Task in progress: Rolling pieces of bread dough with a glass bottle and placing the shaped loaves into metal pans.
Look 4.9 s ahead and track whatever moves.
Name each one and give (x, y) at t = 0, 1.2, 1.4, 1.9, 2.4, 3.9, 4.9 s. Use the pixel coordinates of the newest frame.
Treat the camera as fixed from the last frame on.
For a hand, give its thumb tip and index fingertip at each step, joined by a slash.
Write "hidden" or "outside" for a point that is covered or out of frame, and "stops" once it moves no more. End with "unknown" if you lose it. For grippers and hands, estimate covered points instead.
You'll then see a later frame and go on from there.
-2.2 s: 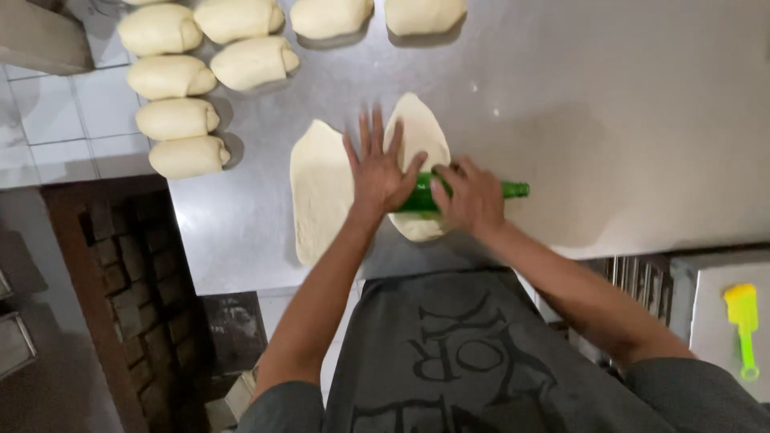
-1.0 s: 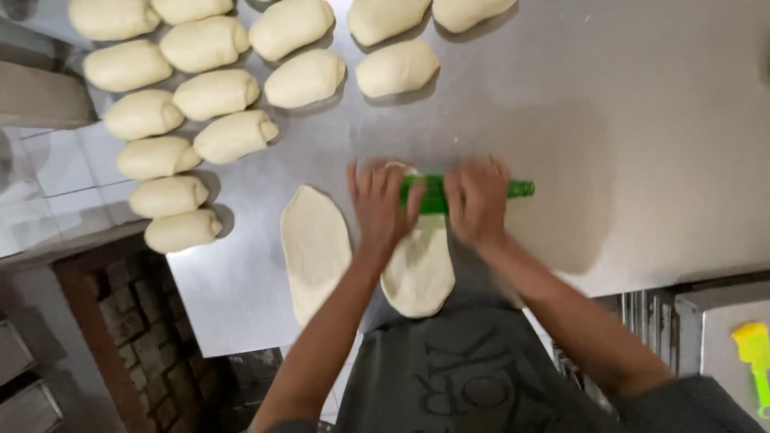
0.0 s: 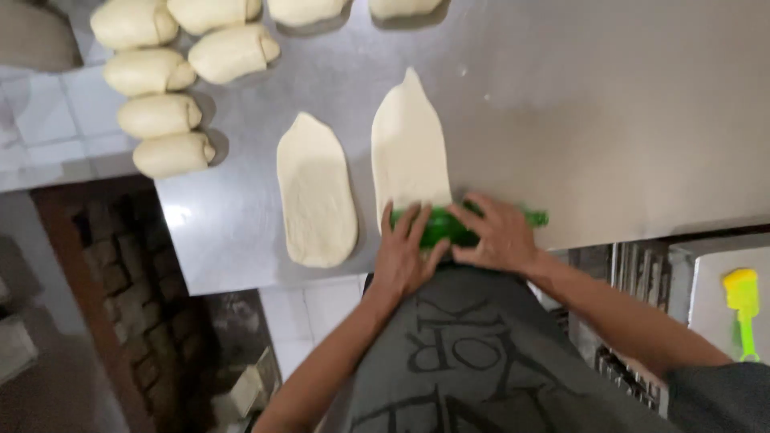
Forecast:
green glass bottle: (455, 225) (402, 125) (415, 186) (432, 262) (461, 213) (453, 304) (477, 266)
piece of bread dough: hidden hidden hidden outside outside (543, 294) (542, 244)
left hand: (445, 237)/(430, 201) (359, 91)/(342, 82) (399, 193)/(366, 155) (400, 289)/(401, 245) (496, 253)/(467, 221) (482, 357)/(467, 280) (492, 318)/(468, 268)
right hand: (453, 241)/(451, 203) (386, 111)/(398, 106) (409, 206)/(402, 172) (485, 225)/(484, 192) outside (533, 239)/(524, 215) (518, 197)/(512, 169)

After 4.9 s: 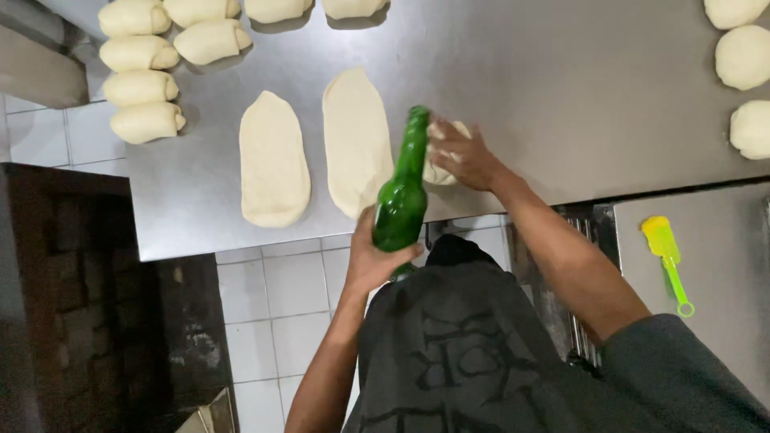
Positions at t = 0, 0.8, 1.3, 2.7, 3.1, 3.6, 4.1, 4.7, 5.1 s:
green glass bottle: (403, 202) (456, 83) (447, 76) (477, 180) (474, 85) (473, 46) (479, 111) (461, 144) (436, 70)
piece of bread dough: (444, 153) (444, 88) (441, 85) (446, 118) (447, 134) (447, 104) (448, 116) (440, 115) (437, 137)
left hand: (418, 250)/(397, 209) (434, 76)/(425, 76) (433, 85)/(423, 58) (459, 194)/(454, 160) (448, 53)/(437, 49) (449, 41)/(435, 38) (468, 81)/(439, 63) (438, 165)/(433, 131) (403, 51)/(395, 55)
right hand: (443, 158)/(437, 137) (449, 75)/(449, 80) (448, 87)/(445, 75) (474, 214)/(474, 171) (470, 56)/(473, 64) (462, 38)/(459, 37) (472, 115)/(477, 98) (462, 177)/(458, 137) (421, 46)/(428, 52)

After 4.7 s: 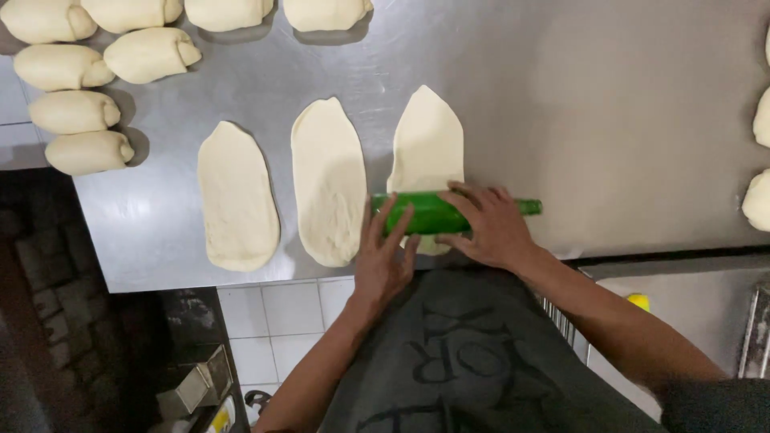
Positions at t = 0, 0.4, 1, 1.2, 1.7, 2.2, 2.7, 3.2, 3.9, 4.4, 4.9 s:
green glass bottle: (445, 212) (427, 108) (430, 110) (436, 217) (433, 283) (465, 222) (472, 231) (431, 286) (441, 329) (422, 336) (421, 322)
piece of bread dough: hidden outside outside outside outside outside outside (523, 280) (487, 365) (641, 293) (523, 201)
left hand: (417, 237)/(413, 204) (388, 83)/(378, 84) (401, 85)/(384, 84) (426, 211)/(399, 170) (416, 305)/(426, 260) (503, 261)/(467, 218) (513, 268)/(484, 229) (472, 344)/(457, 260) (443, 388)/(452, 344) (431, 390)/(441, 339) (440, 379)/(442, 310)
right hand: (443, 244)/(444, 197) (411, 76)/(419, 80) (423, 102)/(425, 99) (435, 227)/(435, 196) (465, 272)/(458, 230) outside outside (502, 258)/(498, 218) (483, 361)/(454, 309) (639, 291)/(660, 260) (508, 226)/(512, 197)

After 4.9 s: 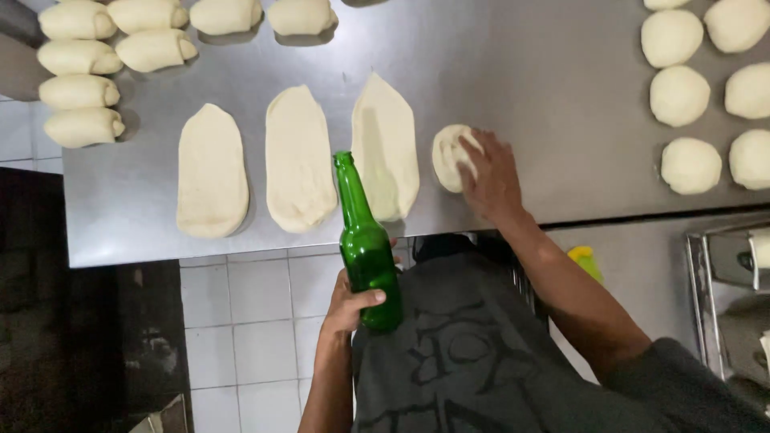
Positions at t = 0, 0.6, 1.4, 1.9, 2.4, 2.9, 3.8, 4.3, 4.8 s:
green glass bottle: (365, 249) (434, 157) (485, 68) (481, 48) (482, 84) (487, 185) (456, 38) (478, 98) (494, 173)
piece of bread dough: (457, 158) (467, 157) (458, 123) (459, 118) (457, 109) (456, 129) (454, 116) (458, 116) (455, 125)
left hand: (382, 300)/(387, 246) (446, 211)/(427, 175) (452, 61)/(449, 67) (460, 65)/(448, 45) (460, 53)/(436, 48) (464, 210)/(460, 177) (419, 16)/(413, 24) (454, 67)/(431, 60) (471, 189)/(469, 160)
right hand: (449, 185)/(450, 160) (499, 143)/(497, 124) (469, 59)/(473, 68) (472, 61)/(467, 49) (473, 81)/(475, 84) (482, 223)/(473, 177) (440, 44)/(442, 38) (463, 99)/(469, 96) (486, 210)/(480, 167)

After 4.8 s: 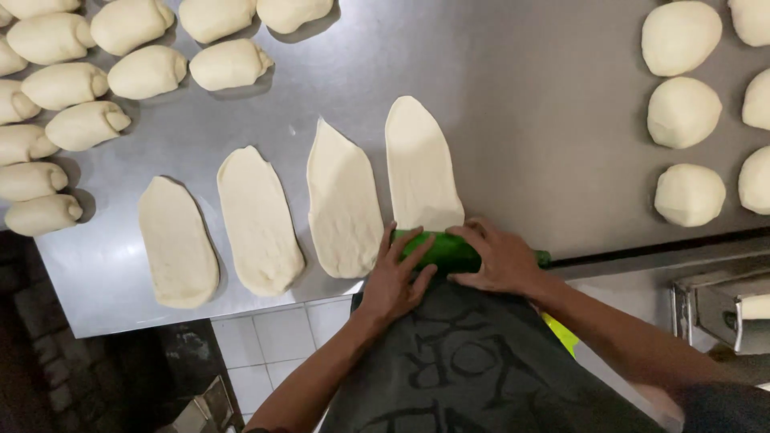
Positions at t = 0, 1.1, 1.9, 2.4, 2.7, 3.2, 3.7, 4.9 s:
green glass bottle: (457, 253) (460, 64) (470, 242) (440, 56) (460, 36) (635, 151) (627, 152) (627, 152)
piece of bread dough: (422, 174) (424, 168) (424, 173) (427, 165) (428, 169) (424, 172) (422, 169) (417, 145)
left hand: (435, 266)/(432, 233) (425, 47)/(406, 59) (432, 265)/(435, 233) (418, 111)/(394, 65) (441, 106)/(412, 63) (446, 261)/(435, 213) (417, 252)/(418, 222) (424, 189)/(407, 162)
right hand: (454, 278)/(449, 226) (447, 47)/(459, 61) (466, 268)/(453, 219) (422, 43)/(424, 31) (449, 86)/(497, 49) (580, 157)/(672, 155) (443, 244)/(436, 214) (433, 183)/(429, 161)

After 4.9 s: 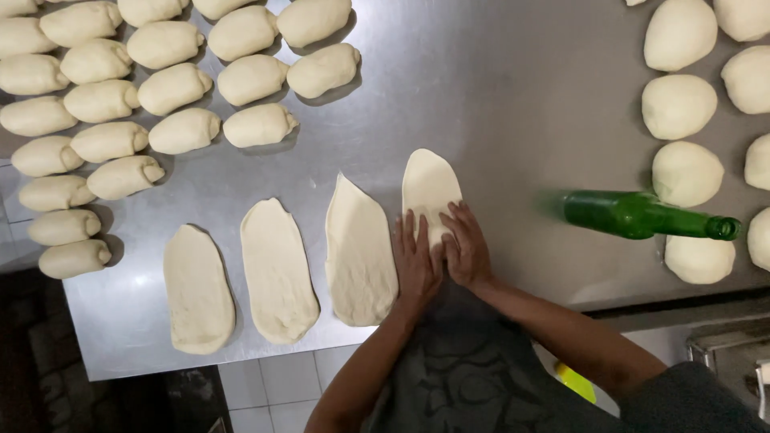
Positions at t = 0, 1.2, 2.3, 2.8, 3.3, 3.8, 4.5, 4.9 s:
piece of bread dough: (431, 202) (425, 156) (418, 263) outside outside outside hidden hidden
left hand: (438, 243)/(422, 218) (405, 141)/(410, 134) (408, 334)/(398, 311) (485, 379)/(496, 362) (440, 310)/(433, 293) (393, 342)/(386, 326) (346, 331)/(344, 311) (359, 335)/(351, 308)
right hand: (446, 238)/(443, 216) (444, 128)/(432, 124) (440, 250)/(409, 240) outside/(751, 418) outside outside (375, 324)/(369, 303) (364, 327)/(359, 306)

